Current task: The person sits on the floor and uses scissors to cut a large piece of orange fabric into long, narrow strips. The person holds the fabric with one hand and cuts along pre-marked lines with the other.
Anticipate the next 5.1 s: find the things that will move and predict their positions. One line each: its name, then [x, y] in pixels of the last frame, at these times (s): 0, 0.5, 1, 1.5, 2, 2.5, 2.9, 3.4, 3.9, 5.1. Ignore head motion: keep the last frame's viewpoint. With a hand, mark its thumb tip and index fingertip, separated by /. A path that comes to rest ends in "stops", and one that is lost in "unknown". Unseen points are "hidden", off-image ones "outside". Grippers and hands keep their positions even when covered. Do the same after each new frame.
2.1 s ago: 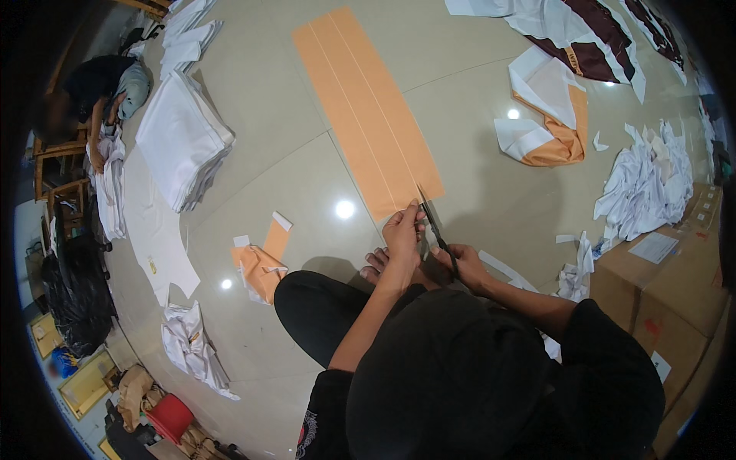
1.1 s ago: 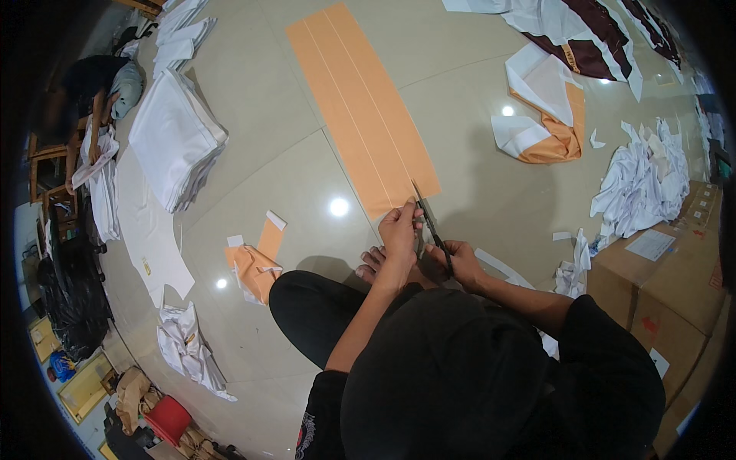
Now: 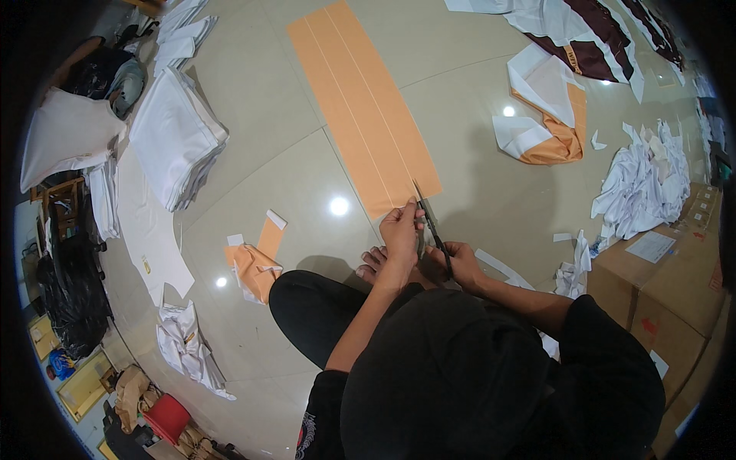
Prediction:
black scissors: [429, 217] [429, 219] [430, 220] [429, 221] [427, 205] [426, 202] [427, 203] [427, 204] [426, 203] [422, 191]
right hand: [429, 248]/[437, 263] [430, 250]/[437, 264] [431, 252]/[437, 265] [433, 253]/[437, 265] [427, 237]/[431, 248] [427, 234]/[434, 245] [428, 237]/[433, 246] [429, 239]/[433, 248] [429, 238]/[435, 247] [422, 224]/[430, 234]

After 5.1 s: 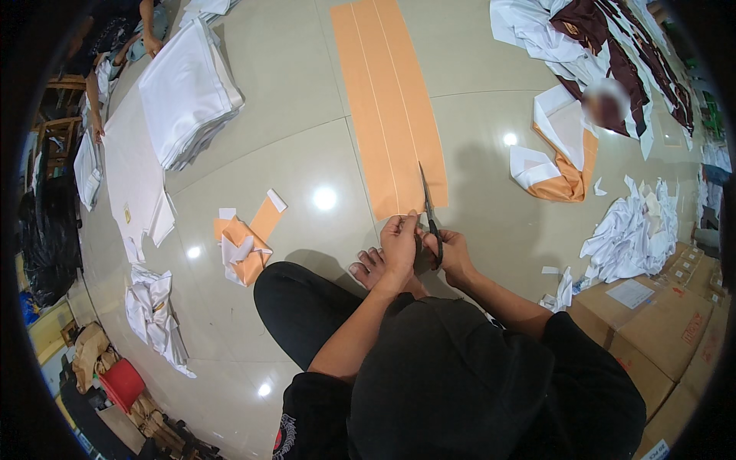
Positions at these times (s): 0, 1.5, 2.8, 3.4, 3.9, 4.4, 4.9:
black scissors: [429, 201] [427, 189] [425, 181] [424, 178] [424, 178] [422, 165] [422, 165]
right hand: [423, 233]/[429, 244] [425, 221]/[426, 231] [423, 212]/[427, 224] [421, 209]/[426, 220] [420, 211]/[424, 220] [420, 196]/[423, 207] [420, 198]/[426, 206]

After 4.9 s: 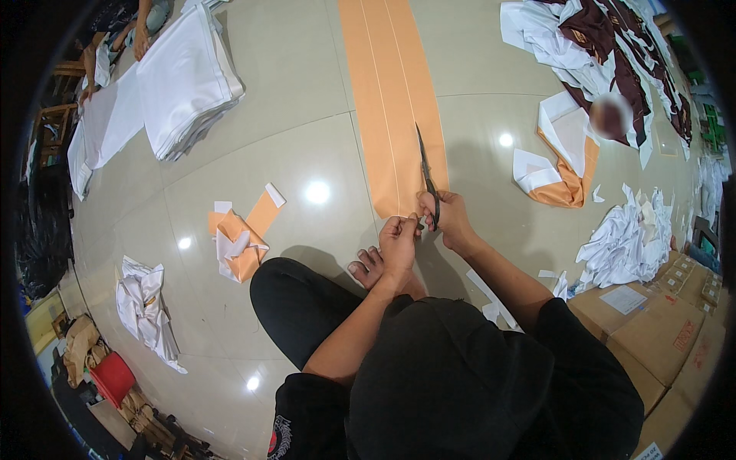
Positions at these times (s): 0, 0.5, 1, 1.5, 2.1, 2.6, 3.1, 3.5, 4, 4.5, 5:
black scissors: [425, 164] [426, 165] [424, 153] [423, 153] [423, 153] [422, 143] [421, 142] [421, 143] [420, 132] stops
right hand: [422, 197]/[427, 206] [423, 201]/[429, 209] [420, 183]/[424, 195] [419, 184]/[423, 193] [419, 185]/[424, 195] [417, 172]/[421, 186] [416, 171]/[421, 181] [417, 173]/[422, 183] [416, 159]/[421, 170] stops

